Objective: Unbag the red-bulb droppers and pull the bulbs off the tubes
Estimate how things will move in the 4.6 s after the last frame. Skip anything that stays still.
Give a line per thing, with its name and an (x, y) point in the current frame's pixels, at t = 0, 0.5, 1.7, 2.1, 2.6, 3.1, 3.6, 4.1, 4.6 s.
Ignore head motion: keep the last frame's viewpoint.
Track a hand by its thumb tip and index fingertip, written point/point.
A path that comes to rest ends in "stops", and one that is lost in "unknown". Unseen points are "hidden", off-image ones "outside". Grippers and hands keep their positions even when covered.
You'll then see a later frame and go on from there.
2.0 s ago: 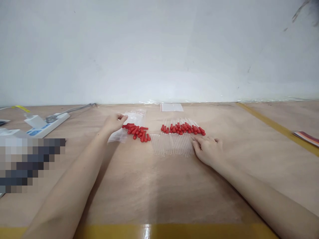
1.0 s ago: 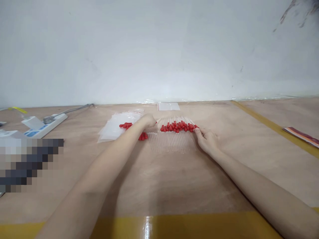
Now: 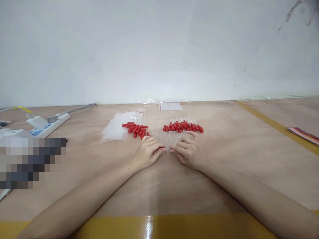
red rubber bulb: (161, 149) (161, 153) (134, 119) hidden hidden hidden hidden hidden hidden
clear dropper tube: (169, 149) (169, 152) (192, 137) hidden hidden hidden hidden hidden hidden
red rubber bulb: (165, 128) (165, 128) (165, 128) (165, 128) (159, 129) (153, 131) (160, 148) (161, 155) hidden
clear dropper tube: hidden hidden hidden hidden hidden (166, 128) (170, 150) (168, 155) (186, 134)
left hand: (165, 150)/(165, 149) (163, 153)/(161, 155) (136, 121)/(133, 119) (143, 113)/(141, 116) (165, 128)/(162, 129) (154, 133)/(156, 126) (162, 152)/(164, 143) (163, 154)/(161, 157) (140, 137)/(144, 142)
right hand: (173, 149)/(171, 149) (175, 153)/(171, 153) (195, 138)/(194, 138) (195, 137)/(193, 140) (196, 133)/(193, 136) (190, 134)/(191, 125) (172, 150)/(170, 148) (173, 155)/(171, 154) (192, 138)/(189, 136)

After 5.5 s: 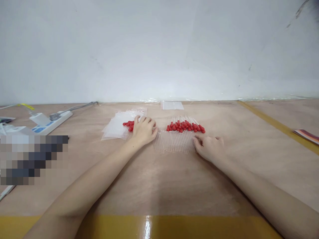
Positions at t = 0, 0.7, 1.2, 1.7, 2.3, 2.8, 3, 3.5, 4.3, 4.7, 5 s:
red rubber bulb: hidden hidden (154, 139) (159, 147) (161, 154) (138, 128) (130, 120) hidden hidden hidden hidden
clear dropper tube: hidden hidden (165, 133) (168, 147) (167, 154) (188, 129) (192, 136) hidden hidden hidden hidden
red rubber bulb: hidden hidden hidden hidden (168, 128) (168, 128) (168, 128) (168, 128) (165, 121) (164, 117) (157, 149)
clear dropper tube: hidden hidden hidden hidden hidden hidden hidden hidden hidden (171, 112) (170, 149)
left hand: (158, 127)/(155, 127) (175, 122)/(169, 127) (152, 140)/(148, 143) (159, 150)/(160, 143) (161, 153)/(160, 152) (134, 132)/(140, 130) (133, 119)/(133, 112) (143, 122)/(140, 122) (173, 129)/(167, 130) (164, 120)/(163, 121) (158, 150)/(154, 148)
right hand: (195, 139)/(194, 139) (196, 135)/(195, 136) (176, 141)/(175, 127) (170, 147)/(169, 145) (173, 152)/(170, 153) (195, 136)/(193, 135) (195, 136)/(193, 134) (191, 141)/(192, 139) (196, 136)/(193, 136) (195, 134)/(193, 130) (173, 150)/(172, 142)

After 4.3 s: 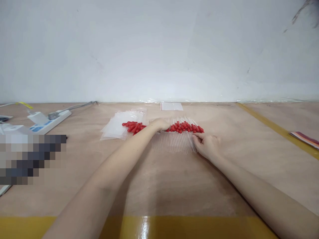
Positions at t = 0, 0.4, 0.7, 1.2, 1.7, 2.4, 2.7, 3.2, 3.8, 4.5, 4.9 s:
red rubber bulb: (165, 122) (164, 118) (156, 149) (162, 151) (161, 153) hidden hidden hidden hidden hidden hidden
clear dropper tube: hidden (171, 113) (170, 149) (168, 152) (167, 154) (187, 135) (198, 133) (197, 141) hidden hidden hidden
left hand: (172, 130)/(166, 131) (163, 120)/(162, 122) (158, 151)/(153, 148) (165, 152)/(166, 149) (163, 154)/(160, 155) (134, 130)/(136, 134) (129, 114)/(127, 112) (140, 111)/(138, 114) (175, 126)/(168, 128) (157, 153)/(153, 151) (163, 156)/(162, 154)
right hand: (195, 137)/(192, 136) (194, 135)/(192, 131) (173, 151)/(171, 142) (169, 151)/(167, 150) (173, 153)/(169, 154) (193, 138)/(190, 137) (201, 136)/(201, 140) (198, 138)/(200, 142) (196, 135)/(198, 138) (170, 151)/(168, 148) (168, 156)/(169, 155)

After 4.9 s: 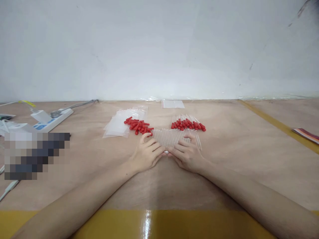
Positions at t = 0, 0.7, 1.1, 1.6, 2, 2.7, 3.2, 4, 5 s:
red rubber bulb: (164, 152) (140, 126) (131, 116) hidden hidden hidden hidden hidden hidden
clear dropper tube: (168, 152) (191, 127) (206, 132) (201, 140) hidden hidden hidden hidden hidden
red rubber bulb: hidden hidden hidden hidden hidden hidden (157, 148) (161, 158) (126, 115)
clear dropper tube: hidden hidden hidden hidden hidden hidden (170, 146) (167, 158) (183, 133)
left hand: (165, 152)/(164, 151) (137, 132)/(138, 137) (133, 114)/(131, 118) (133, 108)/(132, 109) (177, 124)/(173, 122) (178, 119)/(175, 123) (153, 152)/(150, 153) (162, 158)/(160, 159) (128, 116)/(131, 112)
right hand: (170, 152)/(171, 152) (199, 131)/(198, 132) (208, 134)/(210, 137) (201, 138)/(202, 139) (202, 134)/(203, 137) (205, 132)/(204, 135) (175, 149)/(171, 139) (172, 157)/(170, 156) (187, 136)/(183, 132)

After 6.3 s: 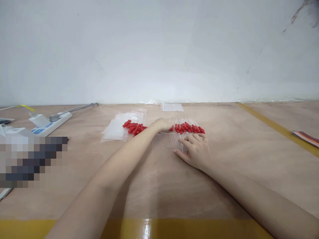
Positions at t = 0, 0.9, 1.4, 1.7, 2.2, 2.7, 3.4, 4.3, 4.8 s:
red rubber bulb: hidden (162, 153) (159, 157) (147, 138) (133, 118) hidden hidden hidden hidden
clear dropper tube: hidden (167, 154) (166, 156) (180, 133) (187, 138) (183, 143) hidden hidden hidden
red rubber bulb: hidden (162, 126) (162, 126) (162, 126) (162, 126) (162, 126) (156, 132) (160, 147) (158, 149)
clear dropper tube: hidden (168, 120) (168, 120) (168, 120) (168, 120) (168, 120) (169, 129) (165, 147) (166, 148)
left hand: (172, 127)/(169, 130) (162, 157)/(165, 150) (160, 157)/(159, 157) (130, 132)/(134, 132) (137, 120)/(135, 119) (155, 119)/(149, 122) (159, 133)/(156, 130) (161, 147)/(156, 148) (160, 144)/(150, 155)
right hand: (177, 150)/(180, 142) (170, 154)/(167, 152) (175, 154)/(171, 156) (190, 136)/(187, 133) (190, 138)/(188, 137) (185, 143)/(184, 142) (182, 138)/(181, 130) (168, 146)/(167, 146) (176, 144)/(173, 148)

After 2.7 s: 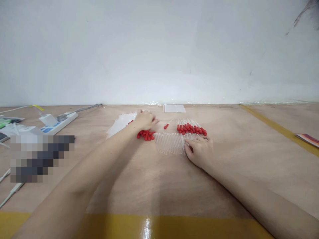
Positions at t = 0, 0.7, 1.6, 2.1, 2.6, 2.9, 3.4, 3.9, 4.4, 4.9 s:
red rubber bulb: (166, 126) (160, 131) (163, 146) (162, 147) (135, 117) (132, 118) hidden hidden hidden hidden
clear dropper tube: (171, 120) (171, 130) (168, 147) (169, 147) (183, 132) (173, 141) hidden hidden hidden hidden
red rubber bulb: hidden hidden hidden hidden hidden hidden hidden hidden (174, 138) (170, 148)
clear dropper tube: hidden hidden hidden hidden hidden hidden hidden hidden (165, 139) (162, 148)
left hand: (158, 119)/(152, 123) (162, 133)/(159, 130) (164, 146)/(159, 148) (163, 144)/(153, 154) (138, 119)/(137, 114) (138, 122)/(134, 121) (140, 111)/(135, 115) (154, 135)/(151, 137) (161, 141)/(165, 135) (160, 148)/(161, 148)
right hand: (187, 143)/(186, 142) (184, 138)/(183, 130) (171, 146)/(169, 146) (179, 144)/(176, 147) (186, 134)/(182, 131) (176, 140)/(177, 143) (177, 134)/(180, 133) (177, 126)/(180, 128) (177, 138)/(175, 138) (171, 149)/(170, 147)

